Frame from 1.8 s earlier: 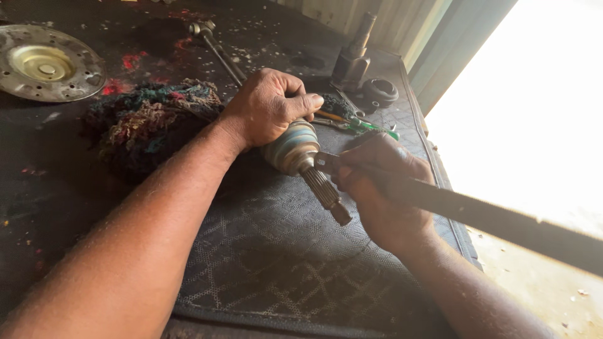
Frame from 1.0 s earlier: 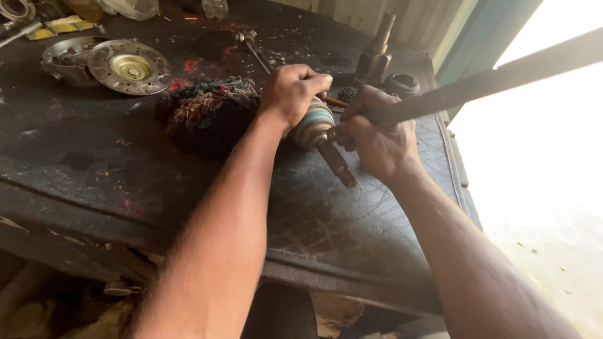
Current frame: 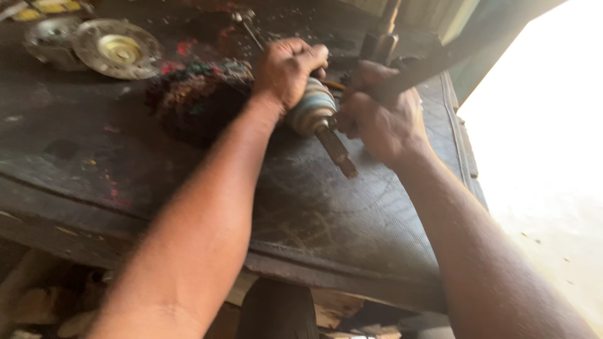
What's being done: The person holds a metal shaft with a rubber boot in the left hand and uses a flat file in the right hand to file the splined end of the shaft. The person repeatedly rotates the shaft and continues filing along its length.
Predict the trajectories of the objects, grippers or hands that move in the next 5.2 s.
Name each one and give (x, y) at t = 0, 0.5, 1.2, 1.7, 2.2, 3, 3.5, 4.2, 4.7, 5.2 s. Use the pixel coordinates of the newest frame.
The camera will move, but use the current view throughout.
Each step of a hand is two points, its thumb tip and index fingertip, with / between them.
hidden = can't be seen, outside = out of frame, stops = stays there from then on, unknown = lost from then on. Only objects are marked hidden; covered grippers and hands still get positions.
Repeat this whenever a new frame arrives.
metal axle shaft with rubber boot: (312, 105) (310, 99) (317, 103) (328, 107) (326, 108) (330, 113) (335, 115) (333, 115) (336, 117) (338, 116)
long flat metal file: (443, 61) (409, 78) (414, 59) (451, 74) (474, 106) (470, 160) (465, 163) (486, 155) (469, 139) (483, 111)
left hand: (323, 48)/(323, 66) (307, 48)/(310, 66) (320, 38)/(321, 56) (358, 50)/(348, 77) (351, 56)/(344, 76) (353, 58)/(344, 74) (366, 63)/(349, 81) (369, 71)/(353, 83) stops
right hand: (353, 101)/(348, 102) (360, 107)/(352, 106) (361, 110)/(358, 112) (389, 120)/(377, 120) (381, 109)/(378, 97) (414, 157)/(411, 149) (407, 168)/(409, 158) (420, 169)/(418, 159) (416, 164)/(414, 153) (439, 144)/(432, 140)

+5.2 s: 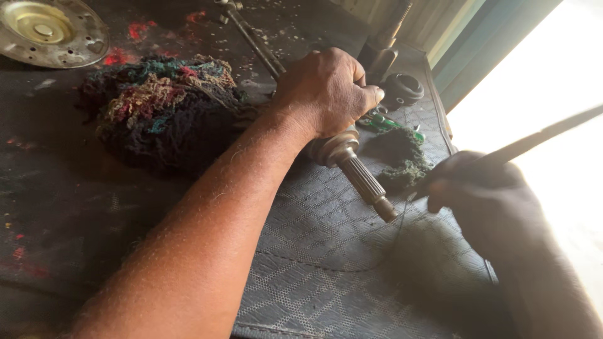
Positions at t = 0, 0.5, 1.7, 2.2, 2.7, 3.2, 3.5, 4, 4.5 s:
metal axle shaft with rubber boot: (334, 141) (333, 141) (319, 147) (312, 148) (306, 144) (300, 143) (300, 144) (294, 134) (296, 137)
long flat metal file: (504, 155) (507, 155) (479, 176) (469, 176) (463, 178) (456, 184) (459, 167) (483, 174) (475, 162)
left hand: (378, 95)/(356, 104) (379, 95)/(358, 107) (344, 112)/(326, 117) (341, 119)/(330, 119) (337, 119)/(327, 116) (336, 118)/(326, 113) (329, 117)/(322, 118) (310, 87)/(271, 58) (317, 96)/(323, 79)
right hand: (451, 185)/(442, 178) (450, 169)/(460, 153) (425, 189)/(428, 188) (416, 183)/(426, 190) (408, 201)/(388, 174) (410, 203)/(386, 167) (404, 183)/(394, 170) (421, 174)/(417, 170) (409, 163)/(416, 169)

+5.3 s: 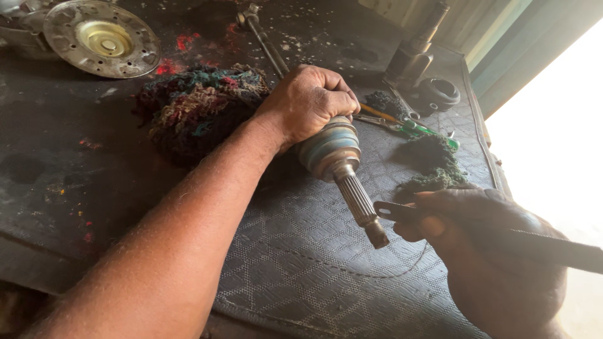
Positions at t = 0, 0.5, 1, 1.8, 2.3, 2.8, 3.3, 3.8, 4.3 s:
long flat metal file: (495, 238) (500, 268) (497, 240) (505, 242) (517, 240) (508, 248) (506, 254) (502, 252) (503, 260)
right hand: (429, 216)/(424, 198) (398, 206)/(410, 198) (397, 197)/(403, 192) (385, 188)/(386, 176) (380, 206)/(381, 199) (433, 198)/(427, 198) (435, 204)/(432, 201) (425, 208)/(424, 205) (406, 196)/(402, 189)

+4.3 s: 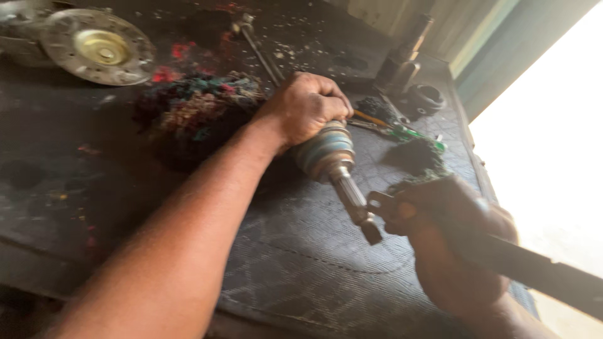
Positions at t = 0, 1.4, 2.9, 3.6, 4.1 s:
long flat metal file: (490, 252) (479, 233) (494, 233) (490, 232) (483, 233)
right hand: (399, 195)/(395, 189) (388, 189)/(388, 181) (380, 182)/(384, 178) (378, 182)/(380, 177) (379, 184)/(383, 181)

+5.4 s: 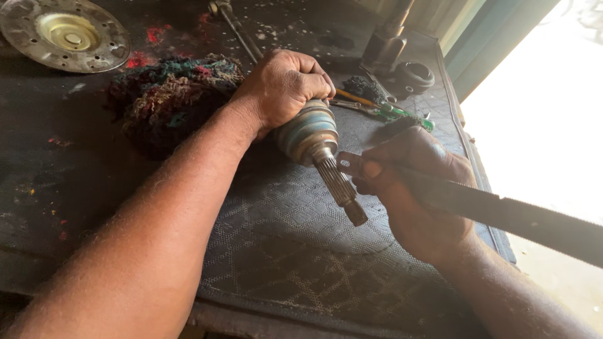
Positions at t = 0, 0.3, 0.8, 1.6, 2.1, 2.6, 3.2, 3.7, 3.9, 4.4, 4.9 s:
long flat metal file: (471, 204) (474, 201) (474, 196) (488, 201) (483, 208) (480, 209) (468, 200) (473, 203) (472, 215) (481, 203) (494, 190)
right hand: (367, 159)/(369, 156) (368, 158)/(372, 155) (371, 159)/(374, 156) (408, 189)/(391, 187) (404, 177)/(391, 175) (399, 177)/(389, 176) (381, 170)/(375, 150) (361, 163)/(365, 159) (363, 166)/(363, 156) (389, 176)/(384, 168) (429, 180)/(414, 172)

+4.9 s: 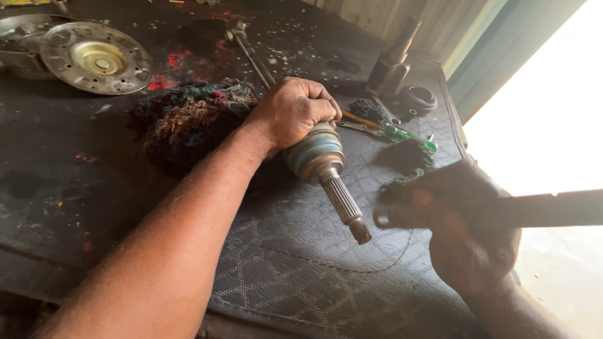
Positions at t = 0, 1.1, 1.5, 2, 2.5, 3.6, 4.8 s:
long flat metal file: (495, 212) (486, 205) (479, 223) (480, 206) (484, 214) (509, 160) (493, 153)
left hand: (331, 112)/(338, 119) (332, 112)/(340, 118) (330, 113)/(338, 118) (329, 111)/(339, 112) (308, 89)/(292, 78) (295, 71)/(272, 64) (267, 41)/(273, 62)
right hand: (432, 201)/(417, 193) (410, 185)/(405, 179) (397, 190)/(384, 173) (389, 180)/(378, 173) (377, 174)/(371, 174) (380, 149)/(368, 153) (394, 105)/(368, 109)

